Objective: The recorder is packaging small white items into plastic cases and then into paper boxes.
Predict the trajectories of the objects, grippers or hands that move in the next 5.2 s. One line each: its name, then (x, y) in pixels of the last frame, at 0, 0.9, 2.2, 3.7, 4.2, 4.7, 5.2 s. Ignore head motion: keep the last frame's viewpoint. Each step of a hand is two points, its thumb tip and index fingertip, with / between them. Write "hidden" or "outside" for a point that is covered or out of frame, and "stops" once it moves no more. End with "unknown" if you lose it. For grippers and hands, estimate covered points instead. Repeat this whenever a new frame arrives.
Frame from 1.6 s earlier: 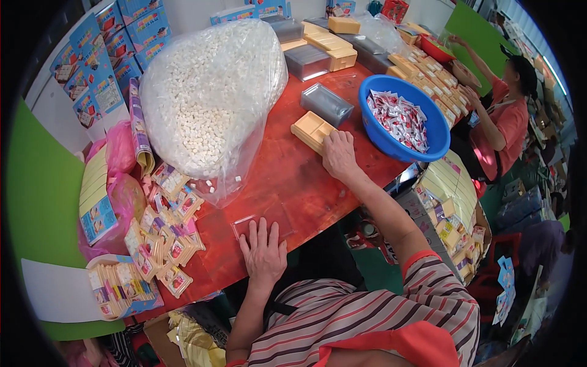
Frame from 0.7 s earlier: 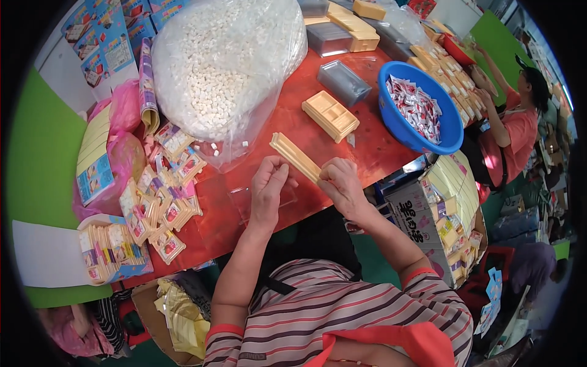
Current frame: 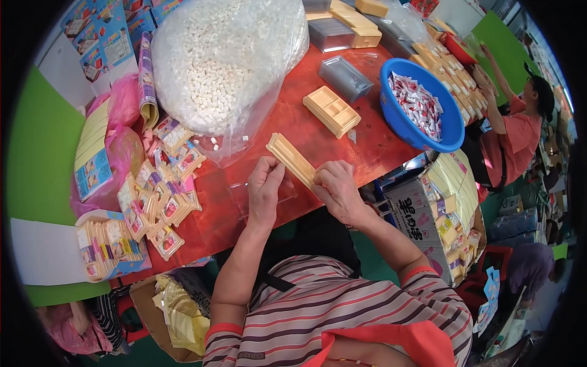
beige compartment tray: (293, 159) (305, 178) (288, 156) (205, 123) (227, 109) (222, 114) (235, 114)
beige compartment tray: (291, 163) (300, 182) (309, 154) stops
handful of white candy cubes: hidden hidden hidden hidden (218, 86) (216, 101) (221, 107)
left hand: (279, 162)/(284, 166) (290, 182)/(293, 182) (272, 207)/(267, 191) (188, 117)/(204, 107) (207, 102)/(220, 93) (213, 111)/(215, 102) (227, 109)/(222, 97)
right hand: (313, 188)/(319, 186) (302, 177)/(305, 174) (285, 172)/(291, 167) (221, 97)/(217, 90) (213, 86)/(211, 87) (235, 97)/(233, 95) (221, 94)/(216, 93)

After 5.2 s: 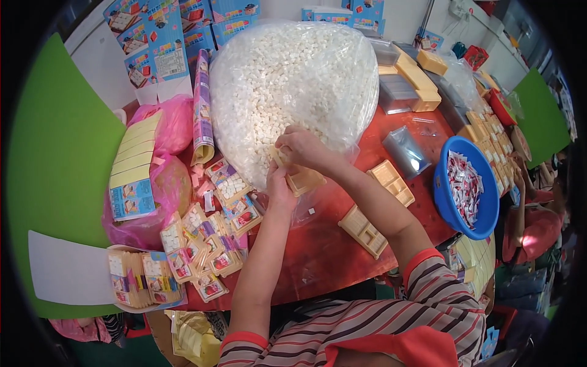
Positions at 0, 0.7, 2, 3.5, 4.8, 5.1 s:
beige compartment tray: (297, 171) (305, 205) (334, 275) stops
beige compartment tray: (364, 230) (364, 230) (364, 230) (364, 230) (278, 204) (283, 183)
handful of white candy cubes: (284, 163) (296, 184) (329, 256) hidden (332, 262) (332, 262)
left hand: (290, 165)/(285, 149) (297, 205)/(293, 177) (310, 291)/(311, 271) (343, 283)/(342, 253) (265, 192)/(284, 186) (265, 169)/(285, 164)
right hand: (286, 147)/(280, 144) (319, 167)/(312, 160) (351, 264)/(353, 249) (352, 267)/(352, 256) (291, 156)/(285, 144) (290, 138)/(285, 133)

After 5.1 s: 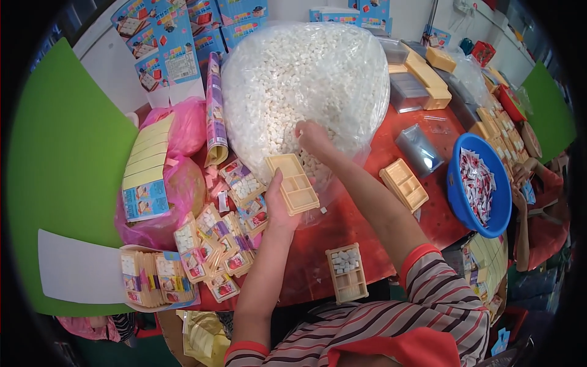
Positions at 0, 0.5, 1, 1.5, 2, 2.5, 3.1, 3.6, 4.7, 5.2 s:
beige compartment tray: (293, 183) (300, 170) (300, 175) (302, 178) (302, 174) (342, 208) (377, 240) (374, 240) (374, 238) (373, 234)
handful of white candy cubes: (301, 133) (293, 154) (289, 160) (291, 164) (293, 160) (334, 193) (376, 228) (376, 227) (374, 224) hidden
left hand: (274, 170)/(294, 165) (286, 161)/(299, 152) (291, 175)/(288, 160) (295, 177)/(290, 161) (296, 170)/(294, 155) (336, 209)/(336, 184) (376, 245)/(374, 224) (363, 252)/(351, 226) (364, 235)/(359, 221) (350, 229)/(347, 211)
right hand: (298, 140)/(293, 135) (301, 143)/(293, 135) (307, 152)/(306, 149) (300, 147)/(299, 144) (309, 150)/(300, 145) (346, 194)/(341, 185) (388, 228)/(382, 218) (389, 242)/(390, 239) (380, 236)/(381, 230) (356, 253)/(367, 216)

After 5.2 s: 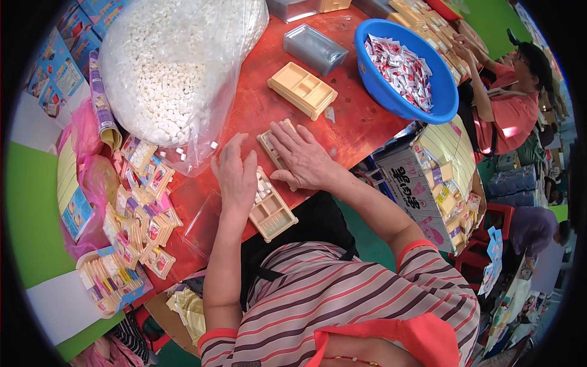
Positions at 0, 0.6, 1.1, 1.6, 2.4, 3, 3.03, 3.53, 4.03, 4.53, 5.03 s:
clear plastic sleeve: (205, 225) (205, 225) (201, 237) (206, 253) (190, 239) (242, 224) (243, 223) (256, 210) (255, 198) (252, 190) (258, 189)
left hand: (250, 154)/(243, 136) (230, 216)/(224, 203) (217, 259)/(213, 251) (204, 272)/(194, 262) (191, 257)/(180, 227) (245, 237)/(223, 214) (250, 234)/(228, 210) (250, 221)/(232, 198) (262, 218)/(247, 196) (265, 205)/(256, 182) (269, 201)/(258, 174)
right hand: (271, 179)/(272, 134) (280, 166)/(275, 130) (240, 227)/(224, 218) (240, 256)/(230, 251) (198, 254)/(200, 253) (257, 218)/(251, 210) (260, 217)/(254, 205) (274, 187)/(270, 174) (272, 199)/(268, 188) (272, 200)/(266, 187) (281, 213)/(276, 188)

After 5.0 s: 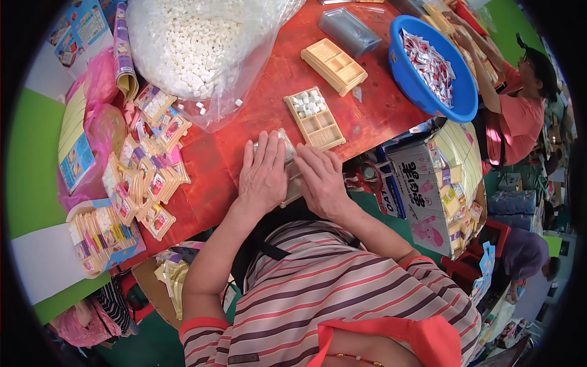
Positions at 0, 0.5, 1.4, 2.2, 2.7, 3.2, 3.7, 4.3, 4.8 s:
beige compartment tray: (282, 168) (282, 169) (268, 167) (270, 162) stops
clear plastic sleeve: (277, 154) (277, 155) (267, 153) stops
handful of white candy cubes: (280, 147) (282, 149) (266, 149) (261, 148) stops
left hand: (285, 169)/(279, 140) (283, 165)/(276, 129) (253, 166)/(223, 144) (220, 165)/(188, 144) (223, 181)/(209, 160) (205, 189)/(195, 169) (82, 179)/(81, 165) (100, 155)/(98, 159) (99, 150)/(99, 149)
right hand: (297, 182)/(297, 155) (296, 202)/(293, 174) (286, 182)/(282, 152) (229, 79)/(215, 57) (113, 146)/(104, 142) (136, 121)/(136, 119) (144, 125)/(141, 120) (139, 104)/(136, 101) (143, 123)/(137, 124)

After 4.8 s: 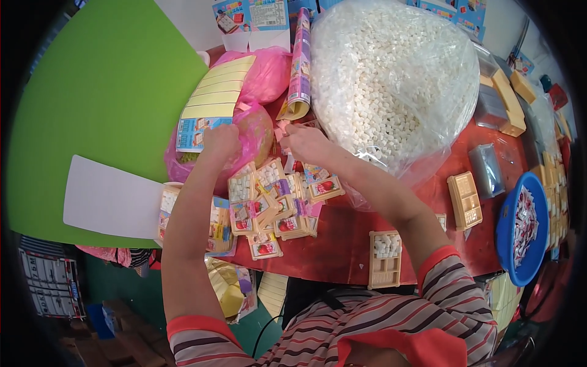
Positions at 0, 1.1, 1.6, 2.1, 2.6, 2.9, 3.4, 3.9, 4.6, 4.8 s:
small pink candy: hidden (276, 128) (299, 133) (400, 251) (378, 276) hidden hidden hidden (391, 273) (391, 273)
left hand: (233, 140)/(232, 137) (219, 138)/(228, 132) (221, 143)/(227, 138) (374, 278)/(380, 276) (367, 282)/(372, 275) (374, 285)/(380, 274) (373, 279)/(385, 269) (376, 280)/(392, 268) (346, 229)/(354, 215) (286, 151)/(285, 143)
right hand: (293, 150)/(286, 146) (280, 135)/(282, 131) (298, 137)/(303, 143) (400, 253)/(398, 249) (381, 281)/(381, 273) (394, 279)/(394, 274) (516, 220)/(516, 218) (504, 224)/(503, 221) (521, 222)/(519, 220) (532, 222)/(530, 220)

